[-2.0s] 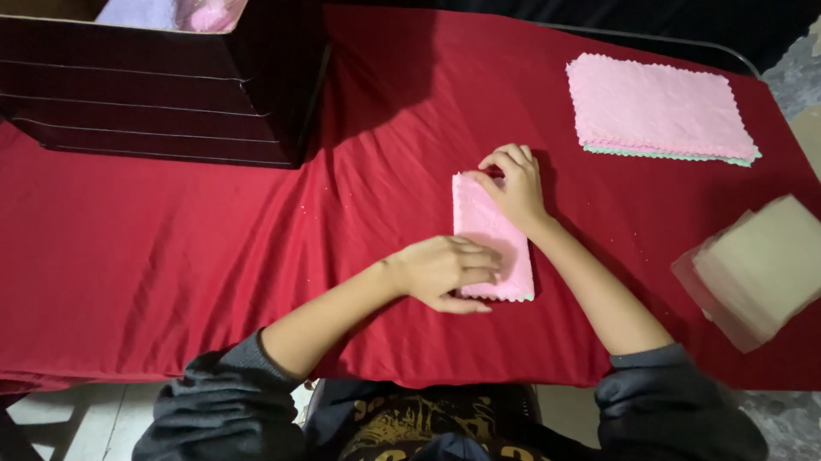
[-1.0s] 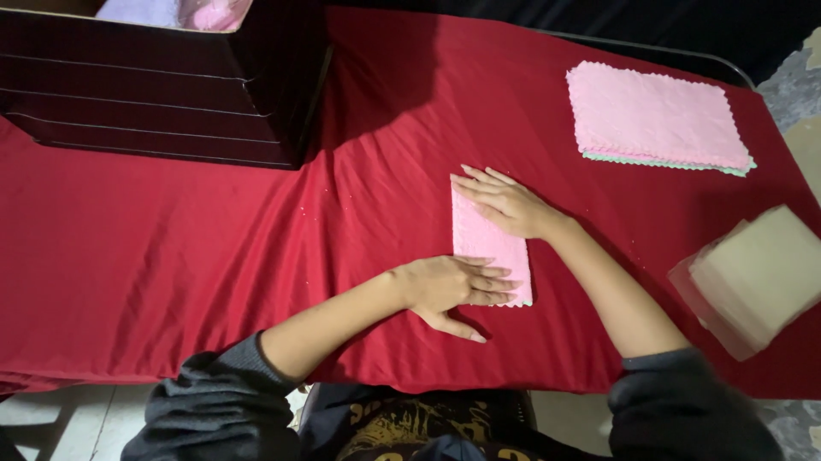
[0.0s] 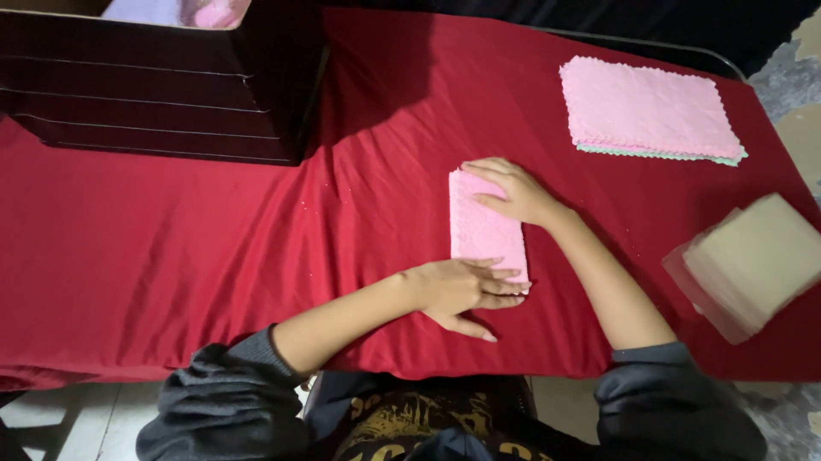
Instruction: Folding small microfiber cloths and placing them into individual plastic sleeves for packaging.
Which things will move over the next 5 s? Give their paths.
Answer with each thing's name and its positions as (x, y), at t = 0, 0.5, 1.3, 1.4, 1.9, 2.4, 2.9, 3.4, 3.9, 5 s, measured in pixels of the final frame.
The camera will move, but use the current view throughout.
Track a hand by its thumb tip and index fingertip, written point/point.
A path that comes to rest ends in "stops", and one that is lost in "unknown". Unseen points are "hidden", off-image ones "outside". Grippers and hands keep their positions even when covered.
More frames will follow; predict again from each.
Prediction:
pink microfiber cloth with green underside: (488, 232) (490, 228) (491, 190) (488, 205) (488, 241) (488, 245) (490, 243) (490, 242) (493, 230) (491, 207)
left hand: (491, 344)/(523, 303) (489, 351)/(518, 318) (494, 282)/(497, 269) (489, 269)/(489, 259) (494, 313)/(514, 276) (478, 338)/(510, 289) (482, 319)/(512, 278) (446, 259)/(488, 251) (467, 250)/(477, 241) (463, 221)/(465, 205)
right hand: (473, 198)/(464, 169) (490, 188)/(486, 178) (521, 210)/(517, 205) (516, 245)/(509, 236) (493, 310)/(499, 291) (484, 232)/(454, 220) (517, 193)/(492, 177) (522, 263)/(500, 257) (530, 247)/(512, 241) (519, 228)/(516, 204)

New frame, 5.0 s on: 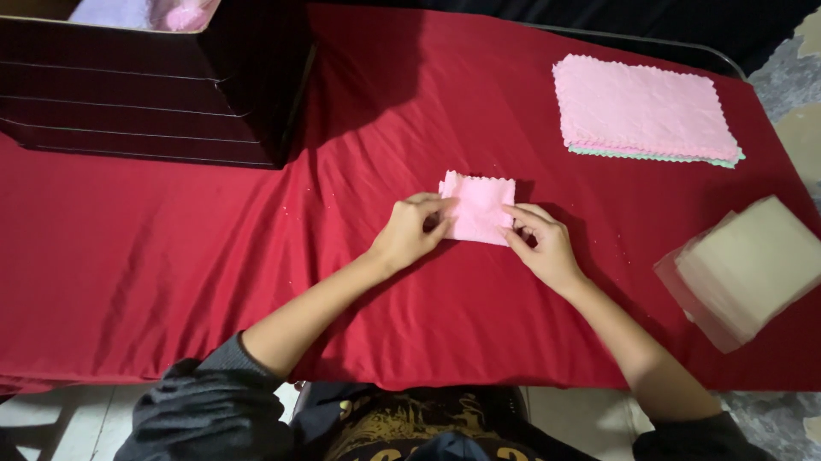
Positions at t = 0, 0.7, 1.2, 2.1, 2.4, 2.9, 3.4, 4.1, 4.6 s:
pink microfiber cloth with green underside: (478, 209) (475, 209) (477, 208) (477, 208) (475, 208) (485, 213) (469, 237) stops
left hand: (449, 224)/(452, 207) (443, 220)/(437, 192) (469, 245)/(479, 223) (459, 251)/(468, 211) (450, 238)/(463, 194) (456, 216)/(455, 214) (446, 219)/(439, 196) (459, 272)/(472, 221) (456, 262)/(468, 222)
right hand: (507, 230)/(504, 206) (507, 230)/(503, 208) (521, 216)/(515, 190) (491, 256)/(488, 186) (495, 245)/(487, 200) (527, 204)/(511, 214) (508, 219)/(507, 202) (476, 254)/(480, 210) (657, 255)/(674, 236)

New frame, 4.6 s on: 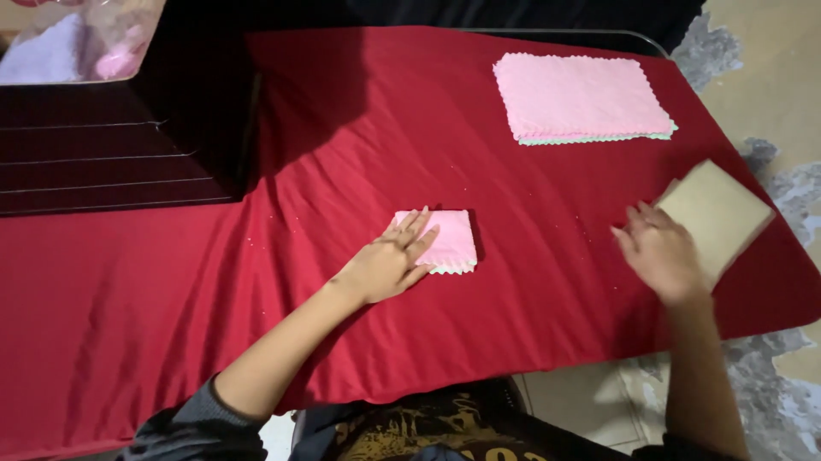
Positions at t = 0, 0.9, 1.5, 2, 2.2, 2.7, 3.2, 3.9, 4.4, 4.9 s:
pink microfiber cloth with green underside: (436, 241) (436, 241) (436, 241) (436, 241) (436, 241) (436, 241) (437, 241) (433, 236) (459, 199) (487, 180)
clear plastic sleeve: hidden (683, 232) (563, 185) (408, 190) (391, 197) (395, 190) stops
left hand: (431, 267)/(437, 227) (432, 268)/(435, 229) (438, 271)/(438, 233) (416, 232)/(415, 191) (418, 234)/(421, 217) (403, 208)/(407, 200) (396, 203)/(401, 194) stops
right hand: (617, 230)/(630, 210) (629, 257)/(645, 257) (571, 204)/(564, 197) (439, 212)/(423, 208) (427, 221)/(417, 211) (497, 201)/(483, 209) (435, 275)/(432, 268) (458, 252)/(465, 206) (486, 196)/(491, 190) (480, 198)/(504, 167)

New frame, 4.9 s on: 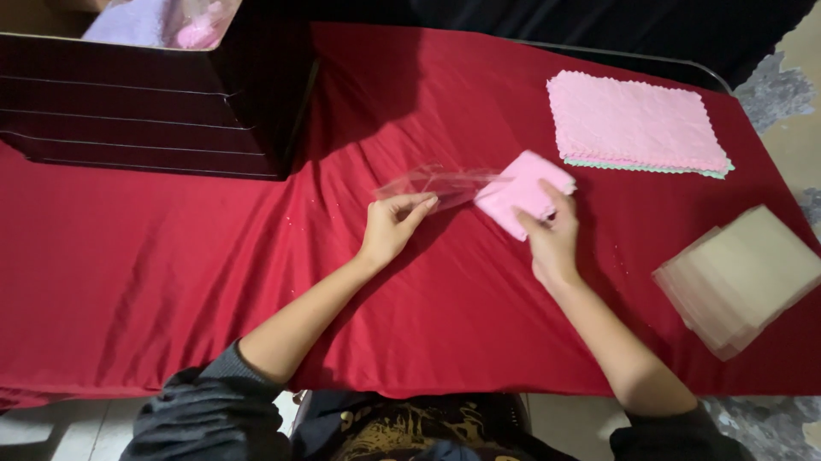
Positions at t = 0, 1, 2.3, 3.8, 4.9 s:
pink microfiber cloth with green underside: (523, 195) (502, 211) (490, 210) (462, 223) (455, 204)
clear plastic sleeve: (436, 188) (443, 211) (453, 230) (467, 239) (468, 234)
left hand: (433, 203)/(436, 193) (461, 244)/(466, 222) (466, 260)/(456, 237) (467, 255)/(467, 221) (458, 242)/(455, 219)
right hand: (514, 212)/(543, 183) (510, 230)/(500, 224) (487, 235)/(485, 212) (499, 236)/(506, 227) (500, 224)/(508, 223)

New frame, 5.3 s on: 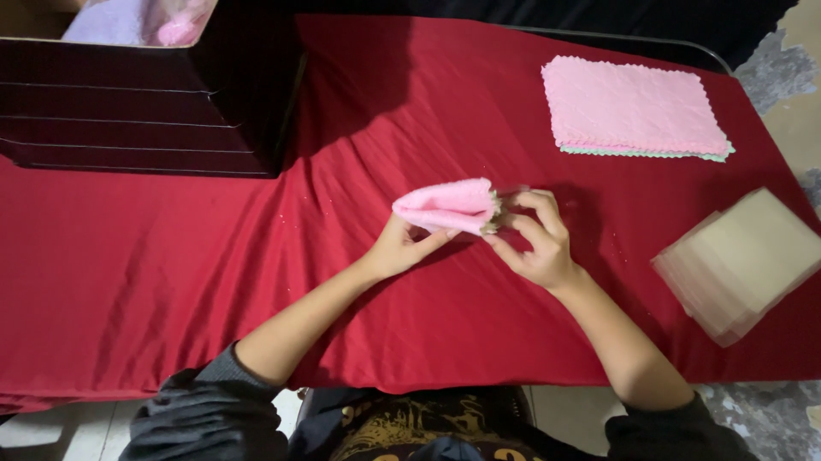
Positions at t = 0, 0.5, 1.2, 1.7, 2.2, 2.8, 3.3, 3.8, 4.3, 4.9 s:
pink microfiber cloth with green underside: (448, 209) (468, 203) (467, 213) (452, 228) (450, 240) (454, 237) (454, 243) (455, 242) (457, 245) (451, 231)
clear plastic sleeve: (462, 228) (469, 232) (462, 224) (452, 220) (450, 226) (459, 218) (462, 223) (461, 222) (463, 224) (456, 211)
left hand: (456, 230)/(460, 210) (463, 237)/(457, 223) (457, 229)/(455, 192) (453, 222)/(452, 176) (451, 219)/(452, 175) (429, 198)/(413, 154) (438, 206)/(435, 220) (443, 206)/(443, 200) (444, 202)/(444, 194) (430, 194)/(432, 186)
right hand: (485, 232)/(498, 219) (498, 216)/(511, 187) (473, 201)/(469, 190) (449, 233)/(450, 200) (455, 245)/(445, 194) (480, 213)/(478, 208) (502, 208)/(487, 225) (483, 206)/(484, 204) (482, 200)/(488, 199) (487, 202)/(494, 182)

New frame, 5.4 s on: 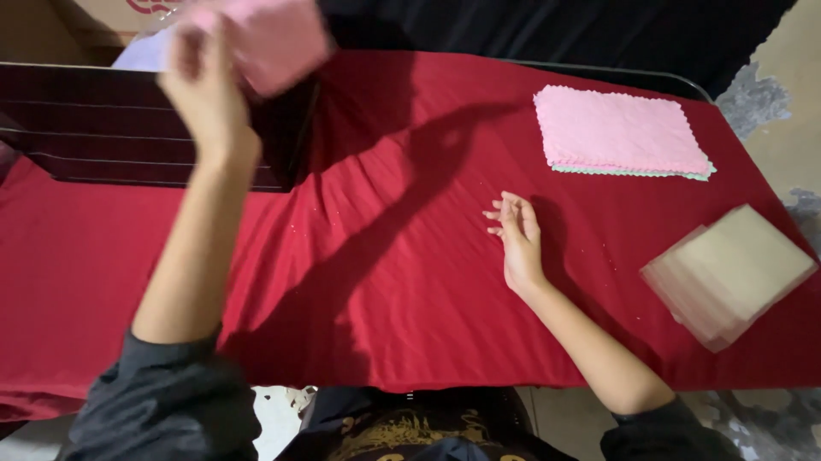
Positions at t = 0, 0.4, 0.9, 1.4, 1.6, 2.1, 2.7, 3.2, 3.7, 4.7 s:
pink microfiber cloth with green underside: (263, 38) (207, 42) (150, 45) stops
clear plastic sleeve: (250, 36) (204, 38) (164, 40) stops
pink microfiber cloth with green underside: (618, 129) (618, 129) (618, 129) (618, 129) (615, 125) (614, 123) (528, 184) (465, 214) (479, 153) (456, 247)
right hand: (508, 205)/(504, 195) (502, 210)/(500, 201) (489, 216)/(486, 207) (528, 172)/(532, 167) (559, 158)/(565, 147) (599, 126)/(598, 129) (491, 211)/(491, 215) (489, 257)/(486, 239) (597, 141)/(585, 138) (564, 300)/(537, 288)

